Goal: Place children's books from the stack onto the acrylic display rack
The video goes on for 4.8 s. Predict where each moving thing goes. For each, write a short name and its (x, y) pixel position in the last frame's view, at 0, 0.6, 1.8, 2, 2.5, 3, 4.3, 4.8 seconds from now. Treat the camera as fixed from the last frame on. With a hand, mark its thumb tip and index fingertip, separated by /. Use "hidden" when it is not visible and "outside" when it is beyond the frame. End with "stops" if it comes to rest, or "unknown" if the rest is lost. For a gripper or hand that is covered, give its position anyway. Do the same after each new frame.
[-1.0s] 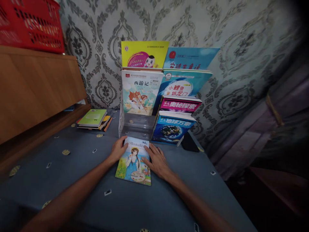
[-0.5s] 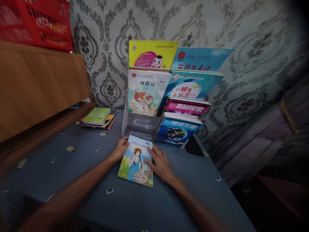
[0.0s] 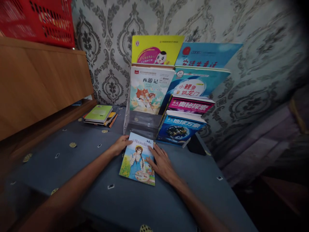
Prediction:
children's book with girl in blue dress on cover: (139, 159) (140, 147) (139, 138) (138, 137) (150, 104) (147, 106) (142, 110) (143, 107)
left hand: (135, 142)/(135, 139) (125, 137)/(130, 136) (128, 128)/(125, 128) (129, 129)/(126, 129) (128, 100)/(125, 103) (131, 101)/(127, 104) (131, 102)/(128, 104) (130, 99)/(129, 101)
right hand: (147, 158)/(148, 147) (151, 152)/(146, 147) (152, 126)/(155, 133) (152, 128)/(153, 128) (175, 108)/(175, 104) (167, 109)/(168, 106) (157, 114)/(157, 102) (155, 116)/(154, 105)

